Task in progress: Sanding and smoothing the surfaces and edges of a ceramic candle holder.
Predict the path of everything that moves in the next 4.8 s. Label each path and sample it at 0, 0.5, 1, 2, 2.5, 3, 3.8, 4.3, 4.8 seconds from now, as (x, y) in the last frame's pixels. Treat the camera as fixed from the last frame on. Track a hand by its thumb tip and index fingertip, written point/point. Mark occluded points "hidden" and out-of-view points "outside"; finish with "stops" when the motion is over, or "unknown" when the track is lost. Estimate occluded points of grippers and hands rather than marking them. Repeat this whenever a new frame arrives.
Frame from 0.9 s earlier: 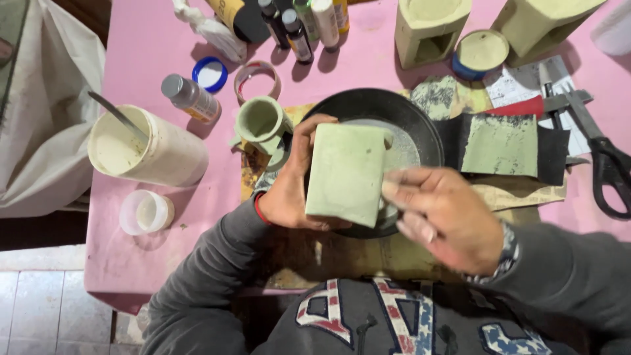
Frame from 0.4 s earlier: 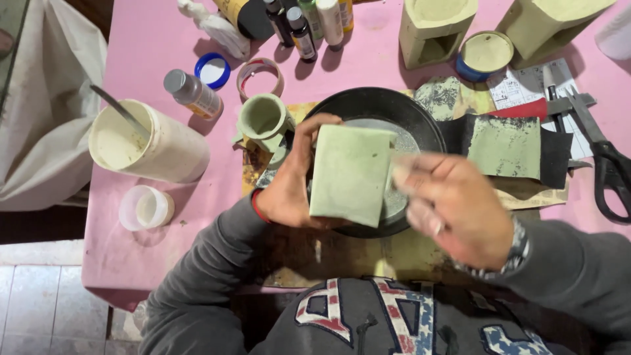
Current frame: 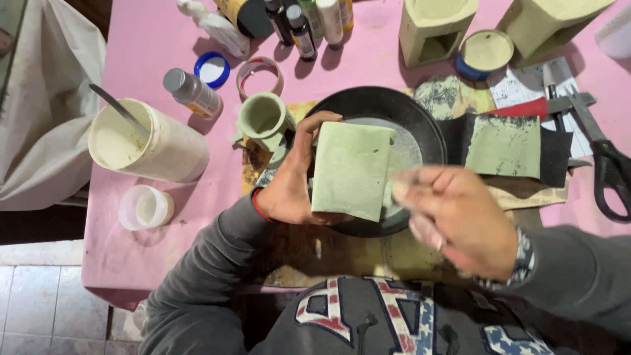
pale green ceramic candle holder: (352, 171) (358, 174) (350, 159) (353, 193) (352, 168) (371, 174) (361, 180) (359, 194) (362, 208)
small folded piece of sandpaper: (392, 191) (402, 163) (430, 136) (420, 118) (415, 110) (410, 139) (402, 125) (373, 155) (385, 187)
left hand: (347, 216)/(334, 117) (351, 219)/(339, 119) (359, 210)/(331, 112) (360, 239)/(349, 138) (358, 208)/(329, 143) (384, 234)/(339, 134) (363, 226)/(359, 143) (346, 239)/(360, 152) (348, 255)/(364, 161)
right hand: (405, 181)/(389, 180) (411, 168)/(399, 171) (445, 141)/(430, 132) (389, 170)/(364, 149) (433, 109)/(420, 99) (412, 139)/(401, 142) (417, 130)/(416, 117) (403, 181)/(382, 165) (420, 197)/(396, 191)

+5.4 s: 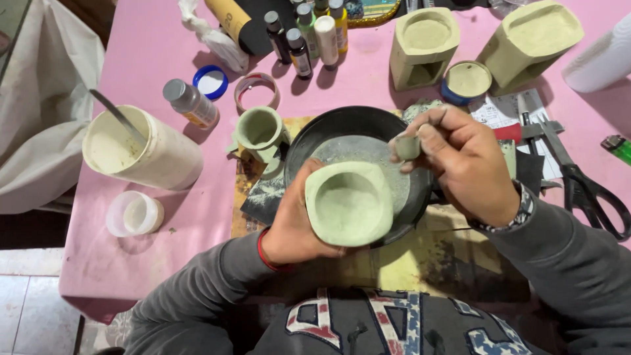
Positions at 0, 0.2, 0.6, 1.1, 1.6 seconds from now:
pale green ceramic candle holder: (348, 204) (331, 181) (341, 186) (340, 185) (339, 180)
small folded piece of sandpaper: (407, 147) (408, 142) (400, 147) (355, 178) (345, 185)
left hand: (352, 249)/(340, 175) (347, 219)/(318, 159) (350, 220)/(331, 164) (353, 215)/(331, 168) (352, 204)/(324, 167)
right hand: (424, 133)/(409, 135) (423, 125)/(407, 127) (406, 145)/(399, 125) (370, 190)/(356, 181) (371, 194)/(343, 178)

